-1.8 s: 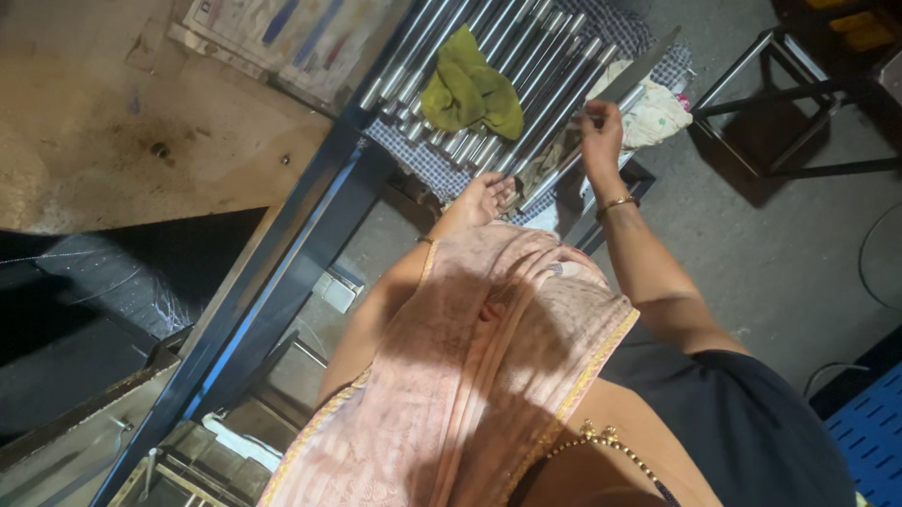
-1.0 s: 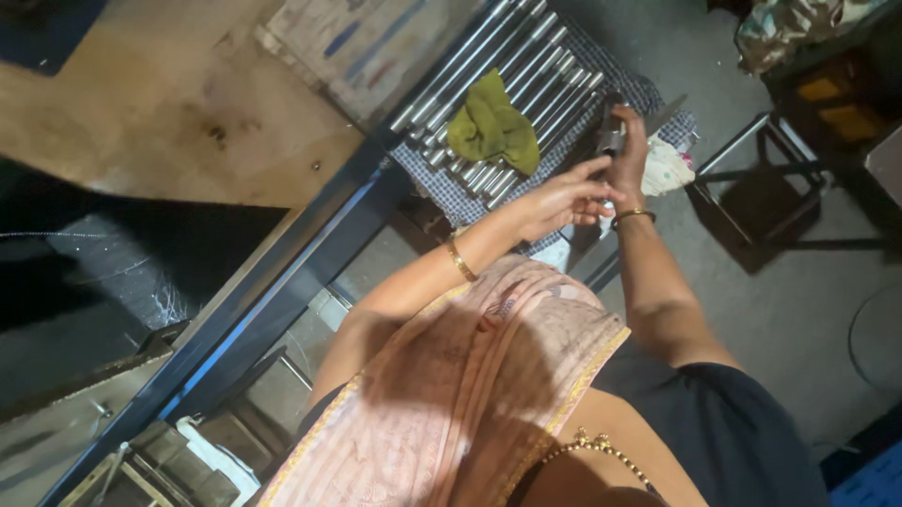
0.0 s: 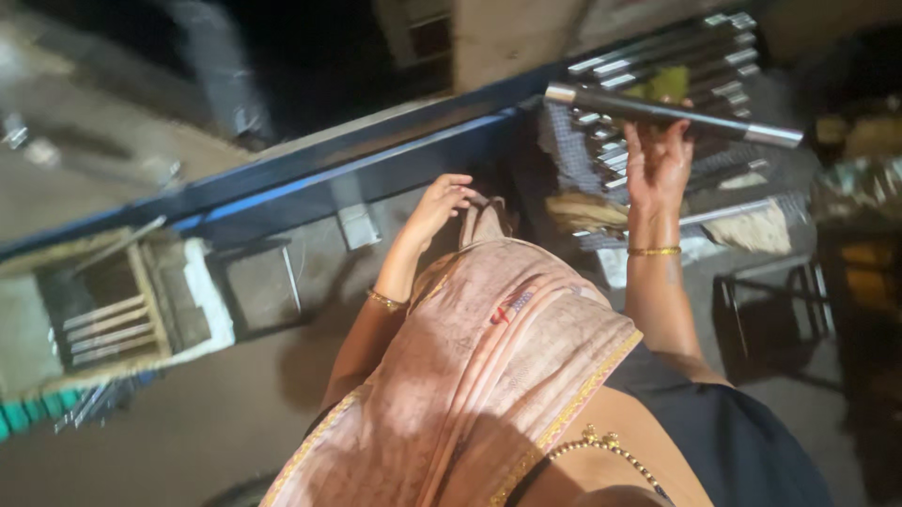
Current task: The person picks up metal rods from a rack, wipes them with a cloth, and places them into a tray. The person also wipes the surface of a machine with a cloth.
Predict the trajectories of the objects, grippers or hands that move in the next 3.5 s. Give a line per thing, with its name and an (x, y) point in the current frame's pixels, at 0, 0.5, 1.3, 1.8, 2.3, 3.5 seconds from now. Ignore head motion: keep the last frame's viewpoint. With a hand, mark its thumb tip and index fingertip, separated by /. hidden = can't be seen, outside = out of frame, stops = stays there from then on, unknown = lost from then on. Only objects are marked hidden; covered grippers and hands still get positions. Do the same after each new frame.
dark metal rod with shiny ends: (672, 115) (499, 89) outside outside outside outside
left hand: (461, 190)/(469, 181) (326, 175)/(326, 159) (69, 53)/(44, 8) (79, 92)/(80, 58) (97, 111)/(96, 78) (100, 114)/(91, 88)
right hand: (685, 123)/(686, 104) (499, 98)/(501, 76) outside outside outside outside

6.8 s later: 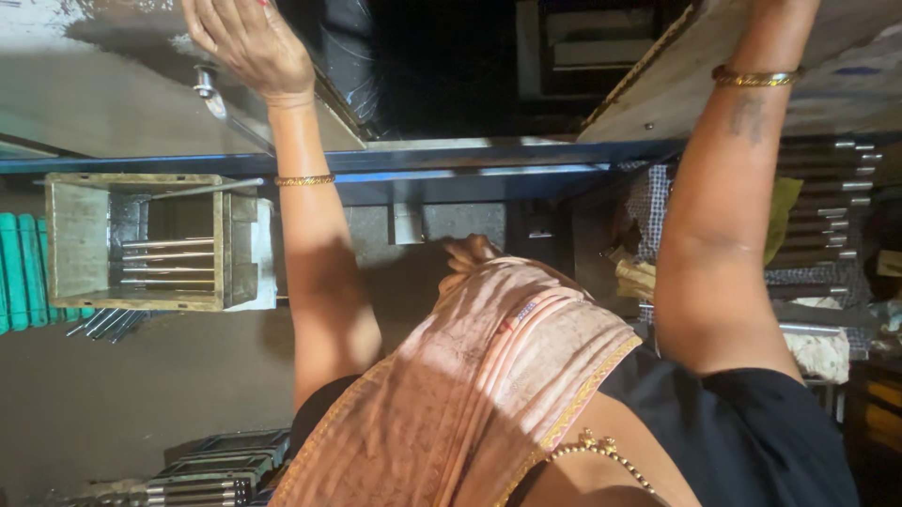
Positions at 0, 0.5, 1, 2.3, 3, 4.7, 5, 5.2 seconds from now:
sliding machine door with handle: (120, 77) (120, 77) (120, 77) (120, 77) (120, 77) (120, 77) (120, 26) (128, 29)
left hand: outside (257, 1)/outside (261, 9)/outside (266, 12)/outside (269, 11)/outside (229, 94)/(177, 71) (227, 93)/(182, 71) (224, 93)/(170, 79)

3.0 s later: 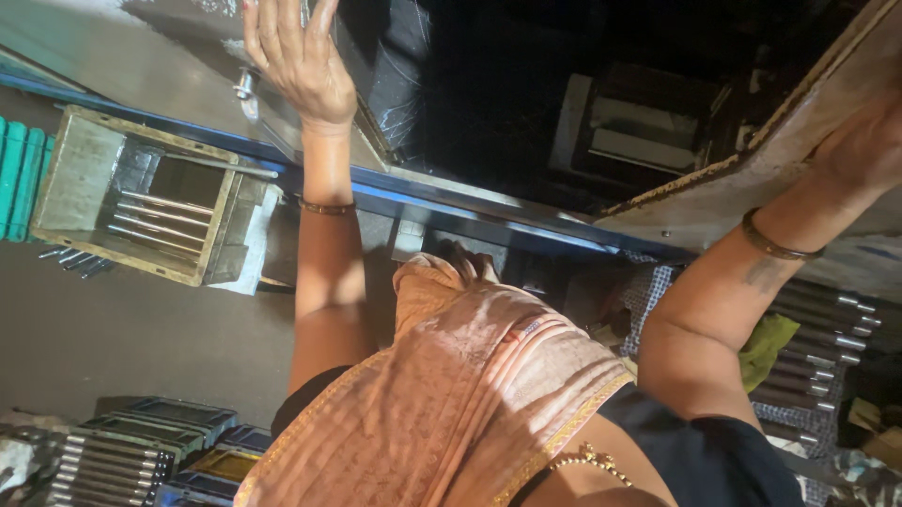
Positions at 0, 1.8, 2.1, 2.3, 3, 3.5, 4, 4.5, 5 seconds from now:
sliding machine door with handle: (141, 56) (141, 56) (219, 51) (231, 53) (212, 63) (240, 76) (257, 67) (273, 76) (262, 78)
left hand: (328, 29)/outside (267, 92)/(224, 57) (266, 88)/(230, 56) (264, 87)/(214, 61) (299, 100)/(276, 77) (385, 144)/(345, 117) (455, 170)/(454, 160) (496, 198)/(497, 189) (499, 177)/(499, 161)

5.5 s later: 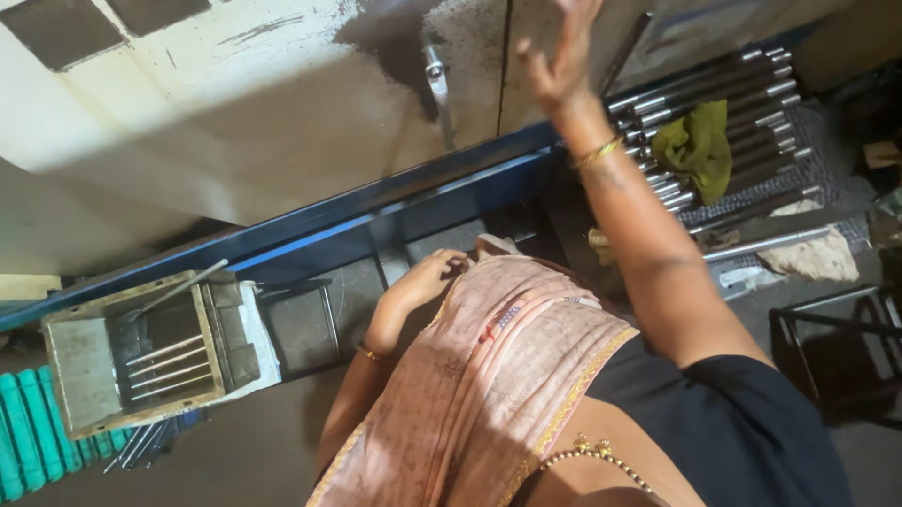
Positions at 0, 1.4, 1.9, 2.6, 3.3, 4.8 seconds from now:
green cloth: (698, 148) hidden (620, 171) (566, 218) (543, 223) (491, 265)
shiny steel tube: (747, 249) (747, 249) (747, 249) (747, 249) (747, 249) (699, 272)
left hand: (459, 280)/(466, 257) (524, 279)/(537, 250) (532, 277)/(540, 255) (555, 219)/(567, 210) (537, 202)/(553, 187) (495, 265)/(511, 236)

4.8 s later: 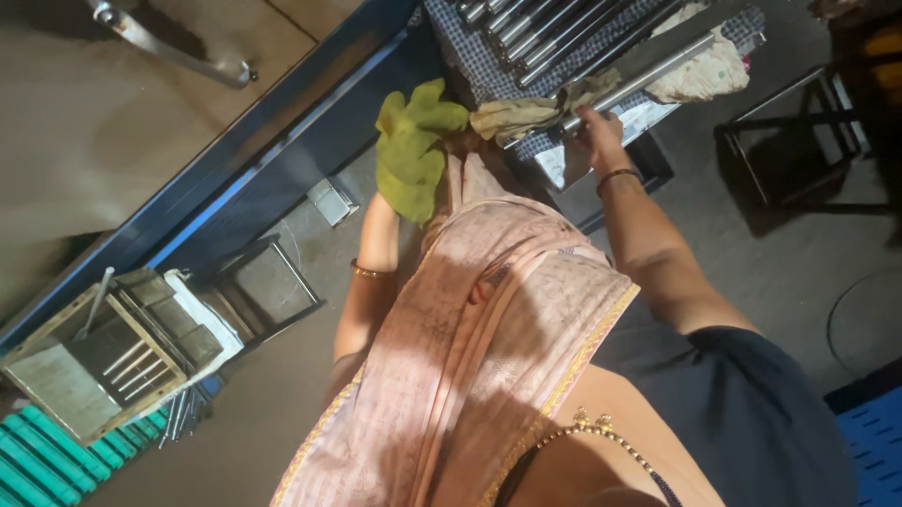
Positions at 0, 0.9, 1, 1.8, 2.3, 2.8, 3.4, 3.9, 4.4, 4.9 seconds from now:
green cloth: (414, 145) (419, 193) (425, 199) (349, 215) (299, 209) (348, 182) (350, 162) (447, 187) (500, 143) (559, 126)
shiny steel tube: (637, 83) (503, 118) (454, 130) (403, 217) (417, 188) (359, 162) (348, 135) (463, 139) (620, 62) (750, 69)
left hand: (440, 145)/(444, 108) (455, 117)/(469, 113) (467, 111)/(483, 107) (377, 136)/(387, 127) (311, 138)/(324, 129) (404, 100)/(421, 94) (427, 100)/(413, 87) (502, 150)/(493, 124) (536, 134)/(526, 84) (561, 133)/(572, 101)
right hand: (576, 98)/(588, 100) (548, 162)/(555, 158) (514, 156)/(524, 151) (501, 181)/(487, 160) (531, 179)/(517, 145) (473, 145)/(467, 144) (442, 132)/(436, 121) (479, 84)/(481, 82) outside/(676, 21) outside/(836, 35)

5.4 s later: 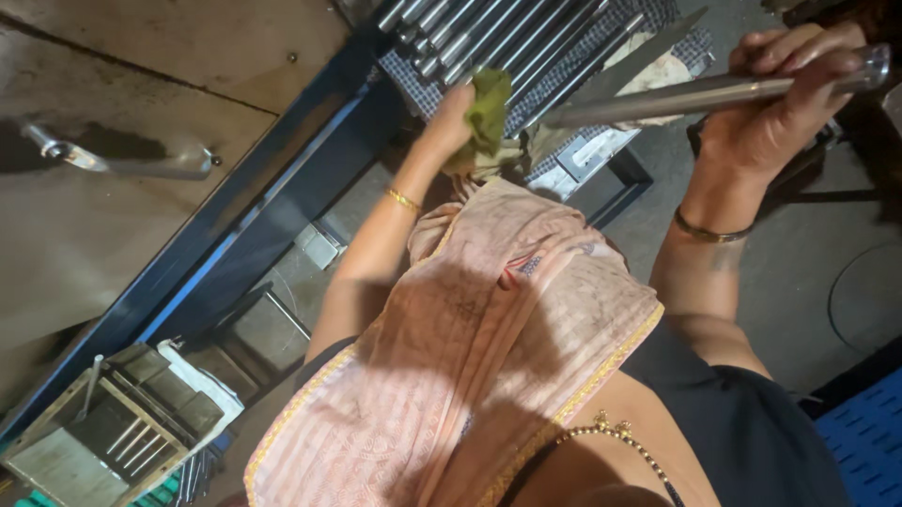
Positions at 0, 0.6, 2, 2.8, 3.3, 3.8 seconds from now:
green cloth: (485, 120) (471, 30) stops
shiny steel tube: (712, 94) (518, 146) (427, 151) (336, 78) (436, 37) (436, 32)
long flat dark strip with rag end: (613, 77) (613, 77) (606, 100) (554, 63) (508, 29) (495, 27)
left hand: (492, 108)/(488, 94) (522, 122)/(514, 150) (412, 114)/(418, 126) (352, 35)/(319, 30) (493, 58)/(461, 32) (483, 55)/(449, 30)
right hand: (829, 71)/(794, 71) (491, 159)/(507, 143) (602, 86)/(625, 67) (548, 99)/(546, 76) (509, 93)/(506, 70) (505, 95)/(502, 72)

